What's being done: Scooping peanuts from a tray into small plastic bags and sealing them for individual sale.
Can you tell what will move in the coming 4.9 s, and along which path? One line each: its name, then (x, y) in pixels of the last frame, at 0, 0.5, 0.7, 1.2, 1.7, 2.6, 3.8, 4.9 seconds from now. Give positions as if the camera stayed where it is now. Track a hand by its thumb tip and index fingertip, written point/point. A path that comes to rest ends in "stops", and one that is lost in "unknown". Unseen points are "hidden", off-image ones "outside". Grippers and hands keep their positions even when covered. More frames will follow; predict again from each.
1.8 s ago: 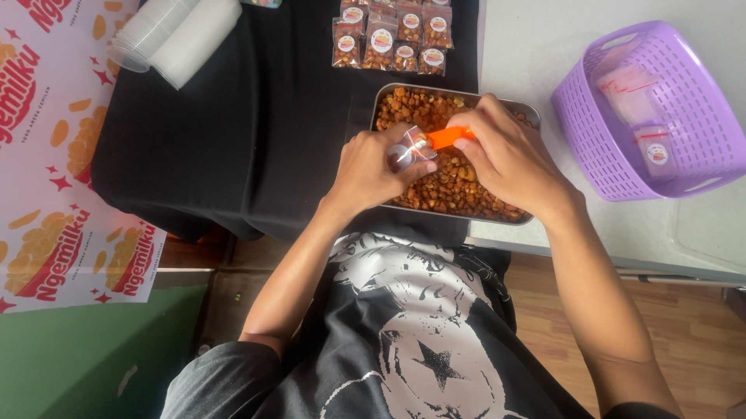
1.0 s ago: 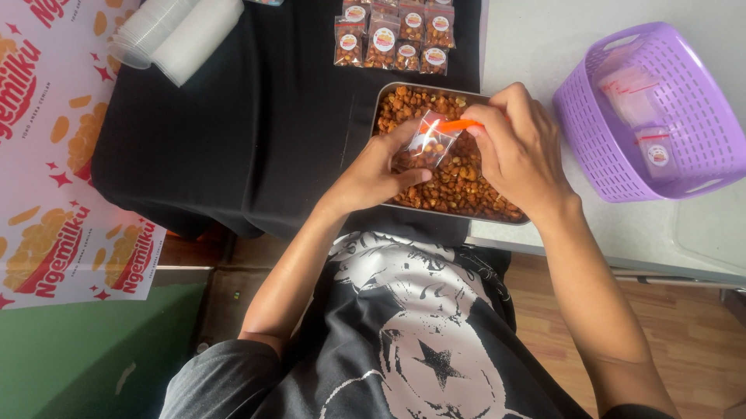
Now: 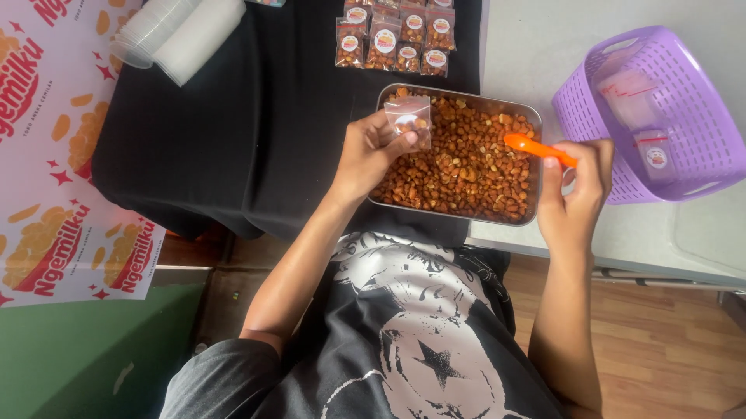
orange plastic scoop: (539, 149) (552, 154) (547, 155) (542, 155) (531, 158) (524, 160) (515, 163) (479, 188)
small zip bag of peanuts: (409, 122) (412, 116) (413, 120) (417, 119) (413, 116) (413, 118) (412, 128) (398, 110)
left hand: (423, 136)/(424, 117) (419, 144)/(421, 109) (420, 142)/(415, 127) (423, 140)/(417, 106) (424, 144)/(416, 115) (426, 144)/(418, 117) (425, 150)/(417, 113) (404, 117)/(408, 119)
right hand: (554, 153)/(553, 150) (564, 162)/(563, 155) (560, 163)/(559, 155) (557, 159)/(556, 154) (545, 162)/(543, 157) (536, 166)/(535, 159) (522, 170)/(523, 161) (484, 198)/(483, 185)

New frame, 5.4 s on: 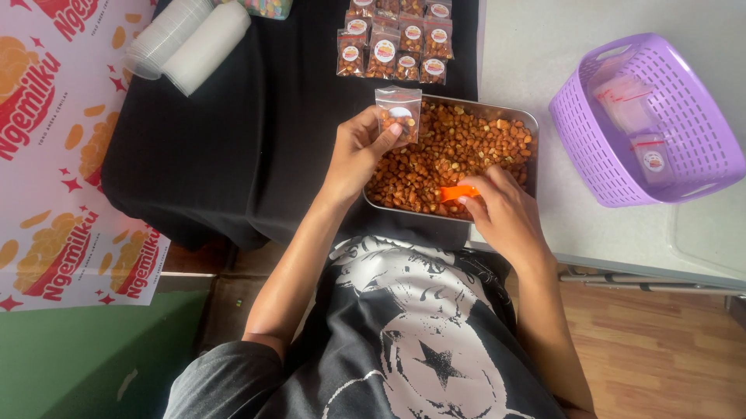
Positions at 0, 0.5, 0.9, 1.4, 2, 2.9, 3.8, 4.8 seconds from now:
orange plastic scoop: (464, 192) (458, 186) (466, 175) (503, 164) (494, 170) (479, 162) (513, 136) (471, 134)
small zip bag of peanuts: (399, 115) (401, 117) (411, 125) (434, 161) (439, 176) (437, 163) (407, 132) (415, 93)
left hand: (403, 124)/(407, 125) (406, 126)/(410, 125) (414, 136)/(418, 126) (428, 167)/(442, 140) (434, 176)/(457, 148) (438, 181)/(450, 145) (423, 156)/(414, 133) (424, 115)/(414, 71)
right hand: (462, 200)/(462, 187) (455, 194)/(459, 182) (467, 183)/(469, 169) (508, 171)/(511, 154) (500, 176)/(502, 159) (485, 168)/(484, 153) (522, 147)/(521, 133) (480, 138)/(475, 133)

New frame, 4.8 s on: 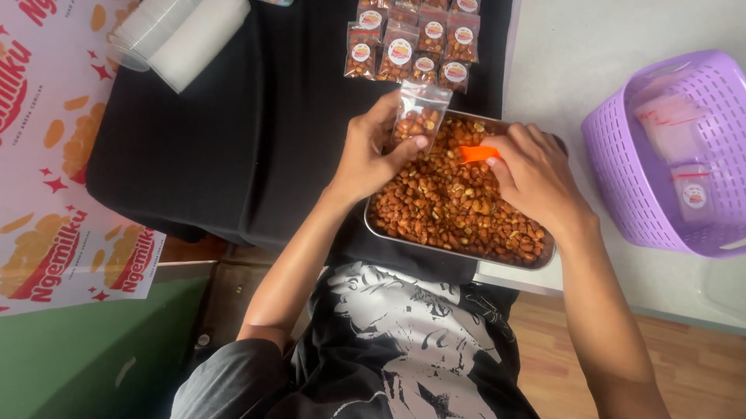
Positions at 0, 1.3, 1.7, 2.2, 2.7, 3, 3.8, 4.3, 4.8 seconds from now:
orange plastic scoop: (483, 152) (485, 131) (465, 129) (450, 130) (522, 152) (533, 232) (527, 230) stops
small zip bag of peanuts: (420, 116) (420, 147) (421, 152) (421, 152) (401, 143) (405, 147) (443, 180) (483, 204) (486, 201)
left hand: (429, 142)/(420, 91) (429, 178)/(432, 115) (428, 177)/(435, 113) (430, 182)/(433, 114) (422, 165)/(412, 115) (419, 156)/(419, 117) (457, 195)/(450, 151) (488, 222)/(494, 179) (489, 217)/(492, 183)
right hand: (493, 160)/(486, 153) (495, 140)/(477, 125) (472, 138)/(457, 122) (470, 131)/(457, 127) (544, 163)/(538, 140) (545, 237)/(540, 212) (556, 249)/(558, 221) (483, 220)/(504, 189) (478, 204)/(488, 183)

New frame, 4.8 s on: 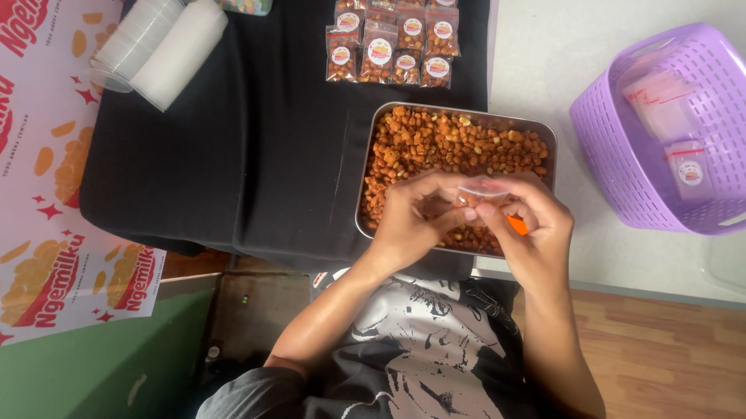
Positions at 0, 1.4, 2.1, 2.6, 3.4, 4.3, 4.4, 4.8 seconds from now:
small zip bag of peanuts: (479, 199) (485, 194) (476, 192) (466, 201) (458, 217) (482, 226) (484, 222) (508, 213)
left hand: (483, 215)/(484, 181) (483, 223)/(479, 175) (471, 221)/(469, 175) (448, 181)/(452, 180) (460, 197)/(459, 202) (478, 208)/(476, 203) (484, 209)/(477, 191) (506, 234)/(508, 206)
right hand: (471, 202)/(481, 181) (505, 188)/(497, 189) (471, 215)/(480, 194) (466, 226)/(471, 202) (474, 204)/(486, 193) (506, 232)/(529, 228) (508, 231)/(537, 221) (518, 225)/(533, 230)

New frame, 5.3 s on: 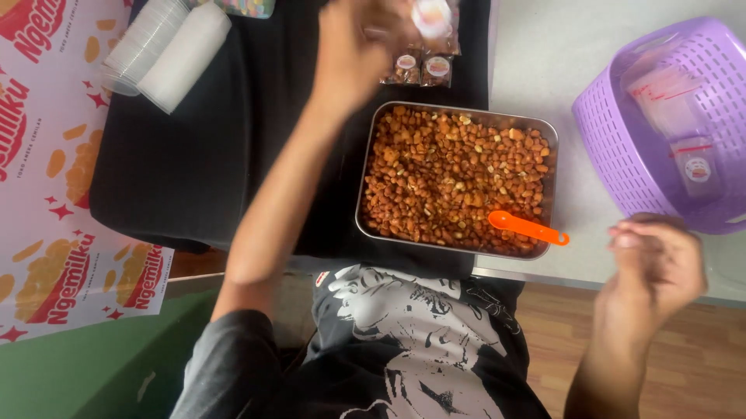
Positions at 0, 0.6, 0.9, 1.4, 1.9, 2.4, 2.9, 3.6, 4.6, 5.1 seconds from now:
small zip bag of peanuts: (429, 21) outside outside outside outside outside outside outside hidden hidden
empty zip bag with round sticker: (696, 166) (696, 166) (696, 166) (696, 166) (696, 166) (696, 166) (693, 160) (678, 172) (475, 230) (453, 227)
left hand: (406, 37)/(411, 29) (406, 28)/(411, 21) (379, 71)/(383, 65) (391, 12)/(395, 2) (381, 90)/(383, 80) (359, 164)/(356, 148) (365, 172)/(361, 157) (430, 205)/(433, 179) (488, 250)/(464, 231) (480, 268)/(495, 207)
right hand: (623, 231)/(641, 231) (608, 239)/(615, 236) (606, 234)/(612, 234) (607, 238)/(613, 236) (719, 196)/(736, 190) (687, 181)/(696, 192) (691, 176)/(703, 172) (684, 149)/(679, 151) (472, 233)/(469, 228) (468, 226)/(479, 229)

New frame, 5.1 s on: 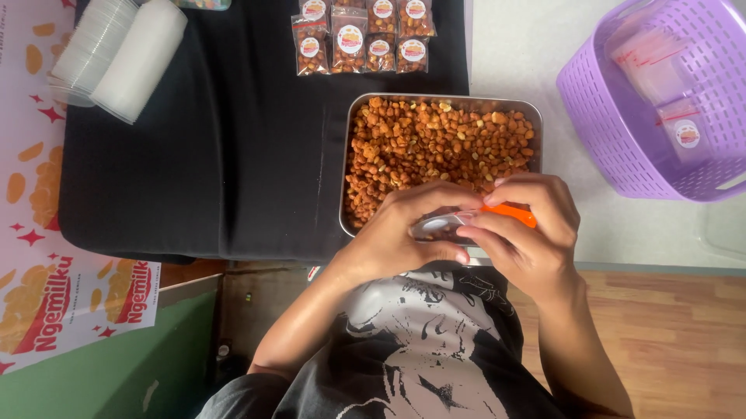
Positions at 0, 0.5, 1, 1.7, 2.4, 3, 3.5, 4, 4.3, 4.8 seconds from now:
empty zip bag with round sticker: (443, 226) (450, 218) (448, 220) (441, 224) (434, 221) (431, 218) (427, 221) (429, 228) (428, 221) (463, 200)
left hand: (474, 263)/(486, 200) (433, 203)/(473, 201) (439, 212)/(462, 212) (446, 215)/(457, 215) (436, 220)/(454, 208) (450, 242)/(461, 193) (451, 249)/(458, 195) (454, 249)/(467, 201) (455, 245)/(462, 193) (452, 236)/(460, 197)
right hand: (459, 220)/(471, 222) (467, 217)/(456, 225) (465, 215)/(450, 222) (456, 216)/(448, 232) (461, 215)/(443, 225) (461, 219)/(459, 240) (457, 227)/(448, 238) (446, 242)/(452, 246) (441, 241)/(450, 241) (499, 220)/(502, 224)

